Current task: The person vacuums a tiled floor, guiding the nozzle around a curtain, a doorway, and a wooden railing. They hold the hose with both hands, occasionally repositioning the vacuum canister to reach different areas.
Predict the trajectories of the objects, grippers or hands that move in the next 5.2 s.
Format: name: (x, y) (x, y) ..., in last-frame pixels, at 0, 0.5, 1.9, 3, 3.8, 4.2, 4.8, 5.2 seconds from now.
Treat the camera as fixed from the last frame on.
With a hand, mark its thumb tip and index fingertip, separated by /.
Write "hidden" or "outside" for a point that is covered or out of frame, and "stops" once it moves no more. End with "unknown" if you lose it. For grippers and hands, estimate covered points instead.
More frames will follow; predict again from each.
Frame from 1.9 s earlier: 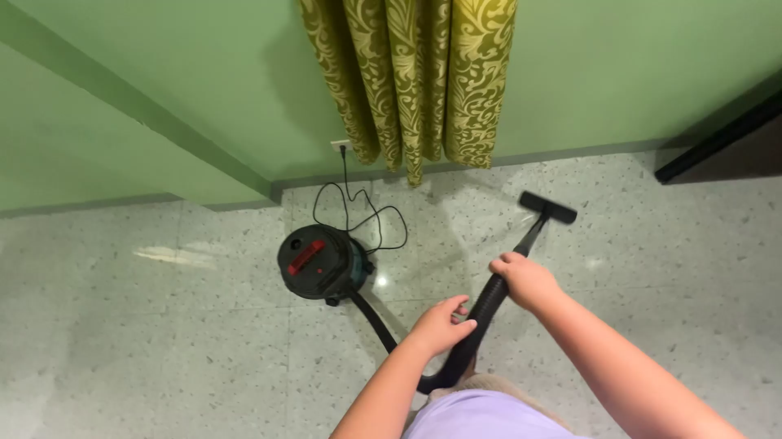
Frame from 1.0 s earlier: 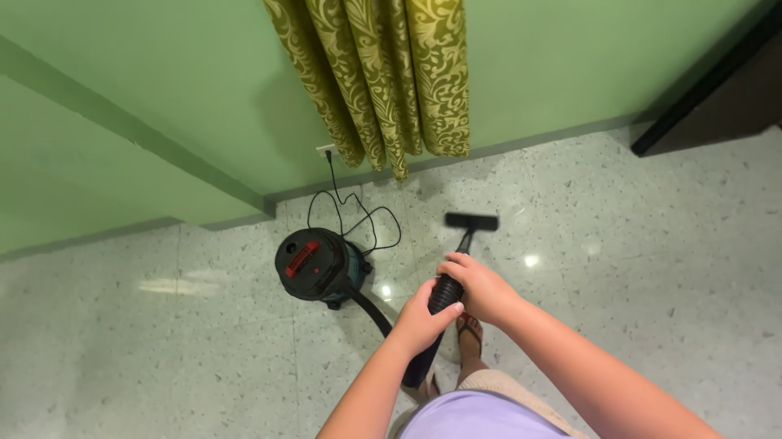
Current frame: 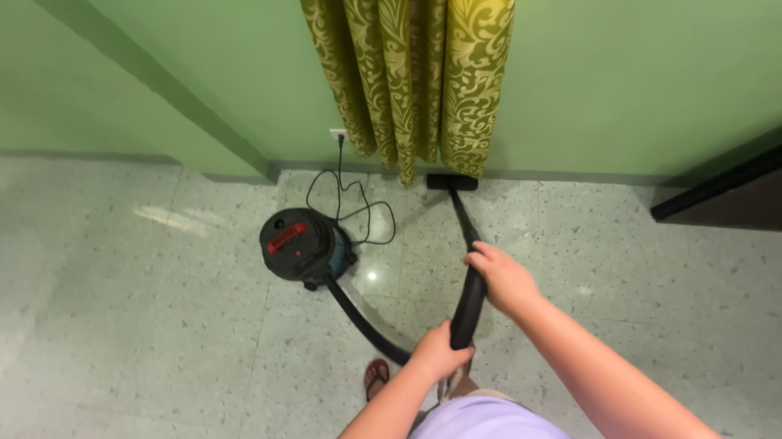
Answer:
black vacuum hose with wand and floor nozzle: (473, 241) (526, 245) (487, 321) (563, 241) (556, 326) (554, 324) (582, 244) (579, 272)
black and teal vacuum canister with red handle: (303, 245) (341, 246) (400, 244) stops
left hand: (473, 352)/(459, 333) (547, 364)/(528, 337) (474, 400)/(477, 344) (545, 328)/(532, 292) (551, 390)/(537, 335) (538, 388)/(532, 341) (568, 322)/(560, 291) (579, 343)/(562, 305)
right hand: (486, 278)/(467, 261) (553, 282)/(534, 255) (501, 363)/(483, 335) (570, 280)/(554, 261) (555, 365)/(544, 336) (557, 363)/(539, 336) (581, 275)/(569, 259) (583, 312)/(565, 287)

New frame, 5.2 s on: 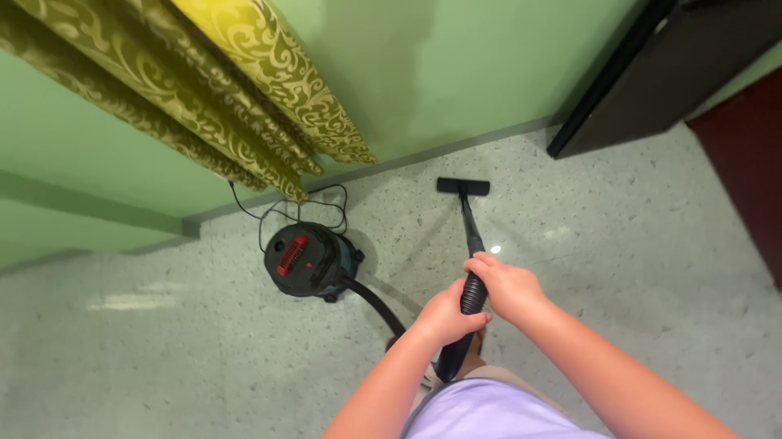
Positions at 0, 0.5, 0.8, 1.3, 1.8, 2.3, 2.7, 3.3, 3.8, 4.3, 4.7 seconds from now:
black vacuum hose with wand and floor nozzle: (477, 249) (456, 342) (502, 263) (525, 170) (585, 181) (505, 201) (509, 212) (626, 407) (705, 372) outside outside
black and teal vacuum canister with red handle: (309, 260) (309, 260) (309, 260) (309, 260) (356, 230) (477, 225) stops
left hand: (490, 319)/(472, 286) (446, 410)/(450, 359) (489, 342)/(474, 297) (526, 273)/(510, 257) (576, 278)/(558, 254) (497, 286)/(483, 255) (501, 289)/(488, 254) (561, 429)/(622, 393) (636, 406)/(662, 341) (757, 422)/(737, 368) outside
right hand: (491, 286)/(469, 267) (464, 359)/(454, 334) (496, 294)/(484, 280) (529, 203)/(512, 193) (592, 195)/(578, 175) (511, 225)/(498, 211) (515, 244)/(501, 231) (613, 426)/(634, 387) (660, 384)/(673, 343) outside outside

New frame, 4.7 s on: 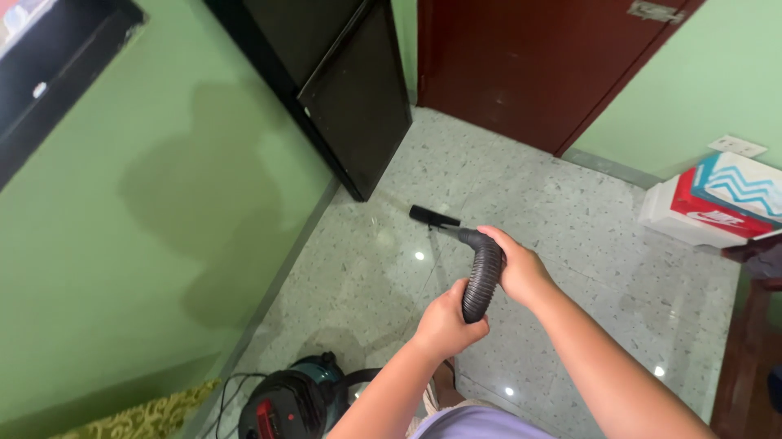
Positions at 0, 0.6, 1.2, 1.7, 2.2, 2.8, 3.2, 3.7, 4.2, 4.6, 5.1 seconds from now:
black vacuum hose with wand and floor nozzle: (480, 241) (469, 225) (454, 229) (442, 198) (452, 186) (432, 180) (408, 198) (411, 205) (424, 173) (409, 158) (397, 167)
black and teal vacuum canister with red handle: (293, 402) (293, 402) (293, 402) (293, 402) (293, 402) (294, 322) (307, 281) (308, 244) stops
left hand: (485, 320)/(474, 283) (479, 301)/(462, 274) (460, 301)/(445, 265) (442, 273)/(427, 236) (452, 260)/(433, 215) (422, 245)/(418, 199) (395, 251)/(385, 207) (394, 263)/(389, 207) (407, 241)/(400, 194) (396, 227)/(378, 186) (403, 207)/(383, 174)
right hand: (495, 259)/(482, 233) (464, 233)/(476, 219) (459, 253)/(454, 219) (455, 230)/(445, 204) (463, 215)/(453, 192) (439, 209)/(436, 185) (412, 216)/(407, 190) (412, 222)/(416, 192) (430, 209)/(426, 183) (411, 196)/(405, 169) (399, 204)/(391, 173)

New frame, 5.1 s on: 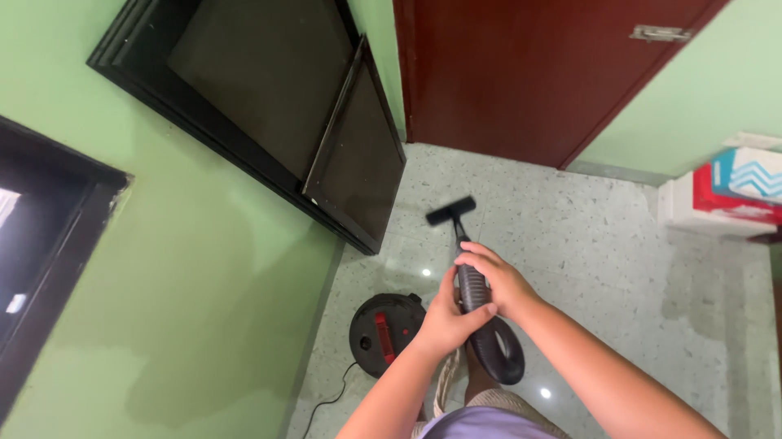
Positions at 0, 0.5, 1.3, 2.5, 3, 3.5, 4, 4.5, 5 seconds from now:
black vacuum hose with wand and floor nozzle: (467, 256) (505, 254) (470, 241) (468, 239) (474, 237) (463, 215) (489, 238) (501, 236) (512, 216)
left hand: (493, 308)/(453, 265) (536, 322)/(500, 268) (464, 314)/(444, 286) (467, 298)/(455, 266) (470, 292)/(459, 254) (430, 298)/(425, 275) (484, 310)/(472, 251) (484, 312)/(478, 261) (511, 313)/(484, 280)
right hand: (472, 290)/(460, 262) (493, 263)/(500, 258) (466, 260)/(480, 233) (466, 250)/(474, 231) (476, 246)/(478, 229) (462, 219)/(468, 209) (499, 246)/(499, 231) (504, 265)/(499, 238) (524, 238)/(514, 219)

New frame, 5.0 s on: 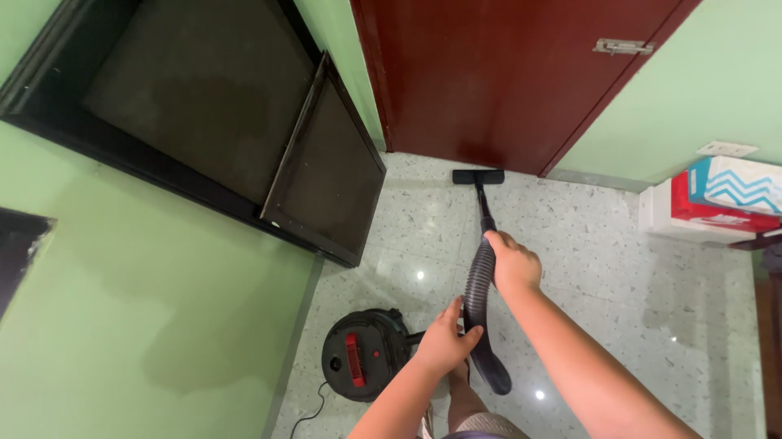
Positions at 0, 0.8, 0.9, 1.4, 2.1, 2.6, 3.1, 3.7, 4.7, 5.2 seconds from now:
black vacuum hose with wand and floor nozzle: (487, 233) (475, 281) (487, 279) (546, 251) (535, 261) (500, 268) (501, 247) (509, 244) (494, 269) (538, 252)
left hand: (480, 332)/(457, 296) (467, 338)/(460, 286) (476, 334)/(470, 287) (540, 329)/(518, 280) (545, 318)/(516, 266) (487, 320)/(488, 258) (493, 301)/(486, 239) (505, 308)/(485, 262) (487, 322)/(484, 262) (534, 306)/(524, 249)
right hand: (500, 256)/(491, 236) (481, 291)/(473, 266) (493, 291)/(486, 267) (545, 280)/(537, 260) (530, 272)/(527, 252) (493, 276)/(499, 246) (496, 253)/(500, 224) (506, 262)/(504, 243) (500, 282)/(503, 259) (540, 262)/(534, 245)

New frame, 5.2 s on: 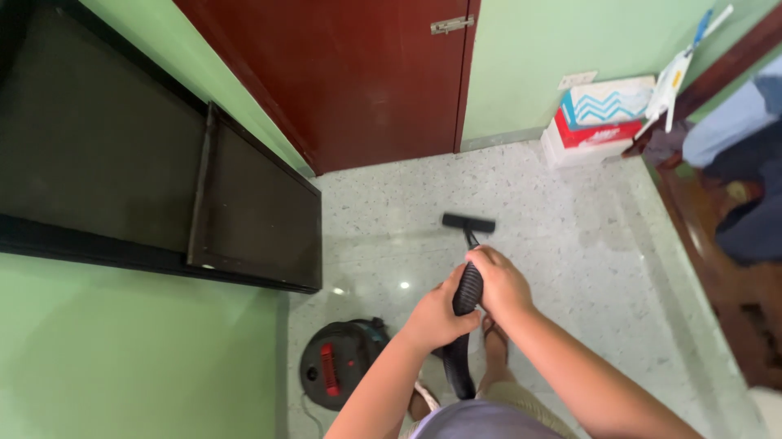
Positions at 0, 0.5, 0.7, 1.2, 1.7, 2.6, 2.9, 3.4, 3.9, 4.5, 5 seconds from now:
black vacuum hose with wand and floor nozzle: (473, 263) (529, 228) (533, 238) (529, 300) (559, 273) (623, 295) (590, 286) (553, 281) (525, 321) (541, 241) (535, 244)
black and teal vacuum canister with red handle: (341, 362) (341, 362) (341, 362) (341, 362) (341, 362) (341, 362) (367, 357) (374, 334) stops
left hand: (475, 318)/(460, 263) (534, 321)/(506, 289) (522, 326)/(503, 282) (501, 377)/(497, 320) (548, 369)/(530, 314) (607, 410)/(601, 358) (577, 393)/(566, 334) (551, 380)/(520, 325) (535, 409)/(507, 354) (552, 324)/(520, 268) (540, 323)/(513, 268)
right hand: (478, 273)/(470, 257) (536, 256)/(521, 238) (540, 266)/(528, 246) (539, 305)/(526, 278) (573, 300)/(551, 274) (616, 309)/(626, 288) (574, 292)/(593, 278) (571, 309)/(560, 280) (535, 354)/(516, 321) (542, 276)/(529, 258) (538, 284)/(523, 263)

